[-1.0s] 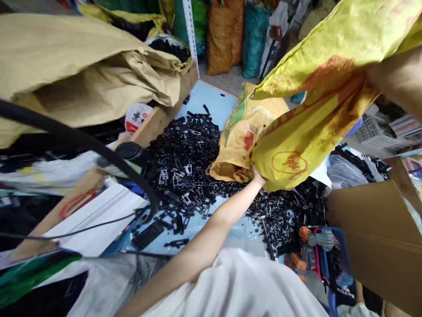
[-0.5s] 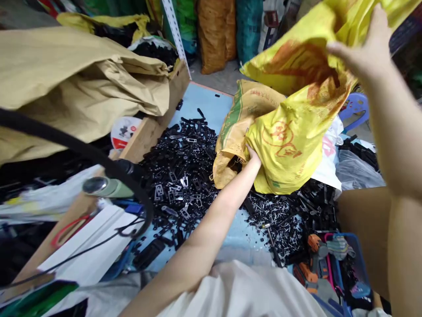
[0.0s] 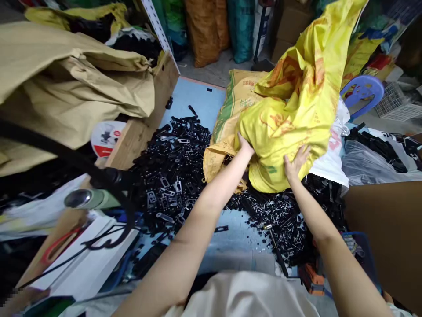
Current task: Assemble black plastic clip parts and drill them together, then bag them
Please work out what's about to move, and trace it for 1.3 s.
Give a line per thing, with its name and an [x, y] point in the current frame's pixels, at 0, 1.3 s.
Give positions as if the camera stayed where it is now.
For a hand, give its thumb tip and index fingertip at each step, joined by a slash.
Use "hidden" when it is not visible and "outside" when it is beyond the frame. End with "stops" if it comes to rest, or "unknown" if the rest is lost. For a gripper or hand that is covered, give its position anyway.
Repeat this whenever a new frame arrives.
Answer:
yellow woven sack: [293, 119] [281, 121]
left hand: [243, 126]/[253, 127] [245, 213]/[246, 201]
right hand: [283, 152]/[303, 141] [272, 279]/[267, 272]

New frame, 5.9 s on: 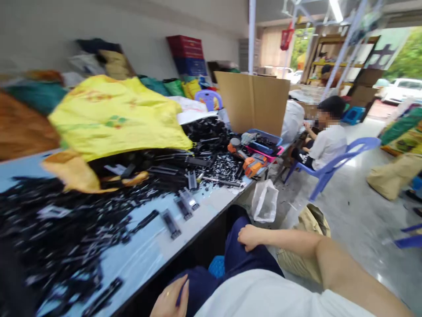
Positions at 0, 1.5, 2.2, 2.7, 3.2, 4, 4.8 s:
short black plastic clip link: [104, 297] [104, 297] [104, 297] [124, 275] [141, 257] [146, 238] [160, 239]
left hand: [183, 290]/[191, 276] outside outside unknown
right hand: [246, 250]/[243, 244] [249, 252]/[250, 255] [231, 260]/[229, 261] [212, 269]/[211, 269] [181, 246]/[178, 247] [154, 239]/[163, 244] [192, 220]/[198, 222]

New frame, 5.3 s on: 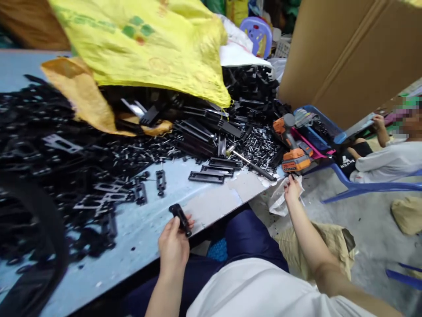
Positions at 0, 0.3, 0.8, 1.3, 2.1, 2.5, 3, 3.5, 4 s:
short black plastic clip link: [181, 220] [185, 218] [179, 222] [168, 226] [158, 222] [165, 222] [167, 221] [168, 217] hidden
long black plastic clip cover: hidden hidden hidden [196, 140] [196, 199] [192, 201] [192, 207] [182, 208] [201, 212]
left hand: [180, 217]/[179, 219] [185, 214]/[184, 216] [183, 216]/[177, 216] [161, 219]/[172, 218] [158, 219]/[161, 215] [165, 220]/[165, 210] [167, 221]/[166, 207] [159, 222]/[162, 204] [187, 223]/[187, 204]
right hand: [290, 173]/[292, 180] [288, 175]/[293, 179] [247, 179]/[247, 177] [195, 144]/[195, 139] [196, 211]/[187, 205] [186, 212]/[179, 204] [175, 210]/[164, 201] [175, 220]/[161, 205] [208, 177]/[213, 152]

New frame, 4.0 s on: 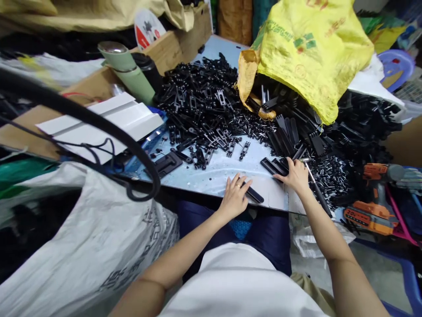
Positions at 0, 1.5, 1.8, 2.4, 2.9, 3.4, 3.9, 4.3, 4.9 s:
black plastic clip lever arm: hidden [332, 148] [294, 170] [276, 199] [277, 199] [275, 198] [282, 198] stops
left hand: [242, 194]/[250, 181] [252, 190]/[259, 186] [259, 192]/[263, 186] [267, 203]/[264, 189] [264, 204]/[261, 192] [269, 207]/[266, 193] [261, 142]/[264, 143] [245, 161]/[248, 159] [239, 181]/[245, 180]
right hand: [273, 172]/[288, 157] [331, 153]/[333, 154] [296, 178]/[299, 174] [269, 204]/[273, 201] [269, 201]/[271, 198] [273, 201]/[277, 198] [284, 171]/[282, 170] [276, 175]/[275, 175] [274, 191]/[269, 191]

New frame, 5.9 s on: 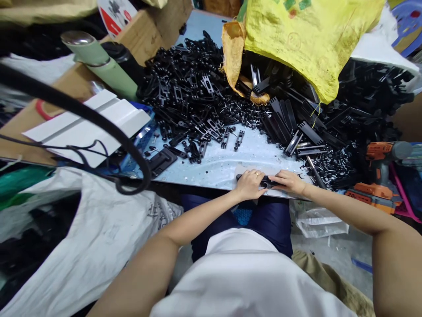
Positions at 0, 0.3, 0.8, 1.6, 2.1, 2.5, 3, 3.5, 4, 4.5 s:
short black plastic clip link: [254, 190] [258, 192] [276, 243] [249, 149] stops
long black plastic clip cover: [255, 179] [257, 184] [279, 239] [249, 144] stops
black plastic clip lever arm: [277, 183] [274, 191] [292, 250] [248, 146] stops
long black plastic clip cover: hidden hidden hidden [256, 162] [259, 175] [261, 175] [254, 170] [253, 183] [254, 178] [240, 181]
short black plastic clip link: [239, 140] [239, 140] [239, 140] [242, 155] [244, 164] [251, 168] [250, 168] hidden hidden hidden
left hand: [266, 191]/[263, 178] [263, 190]/[254, 186] [270, 242]/[281, 213] [244, 131]/[247, 132] [243, 165]/[245, 158] [249, 171]/[254, 161] [247, 170]/[251, 157] [247, 180]/[252, 168] [249, 178]/[255, 172] [268, 174]/[271, 160]
right hand: [273, 189]/[268, 181] [277, 198]/[286, 191] [277, 198]/[262, 186] [259, 166]/[265, 150] [257, 180]/[256, 169] [259, 165]/[254, 156] [254, 172]/[251, 154] [289, 141]/[287, 136] [339, 131]/[341, 125] [295, 159]/[299, 141]

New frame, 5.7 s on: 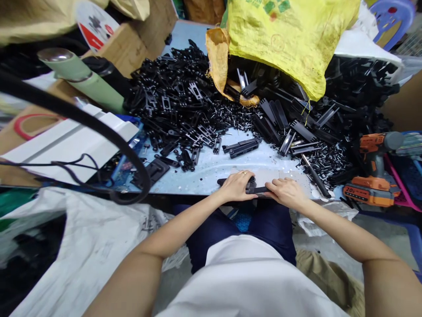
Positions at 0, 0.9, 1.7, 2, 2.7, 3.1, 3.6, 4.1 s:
long black plastic clip cover: [236, 182] [250, 182] stops
black plastic clip lever arm: [265, 189] [268, 188] [274, 192] [274, 192] [274, 192] [274, 192] [271, 189] [271, 189]
left hand: [256, 197]/[255, 179] [248, 139]/[249, 133] [232, 173]/[232, 168] [234, 180]/[237, 174] [235, 183]/[238, 177] [235, 183]/[238, 178] [257, 191]/[257, 180] [264, 191]/[261, 177]
right hand: [264, 194]/[268, 189] [273, 191]/[276, 186] [320, 151]/[318, 148] [317, 152]/[317, 145] [309, 159]/[305, 157] [279, 175]/[275, 171] [268, 189]/[264, 183] [281, 178]/[281, 170]

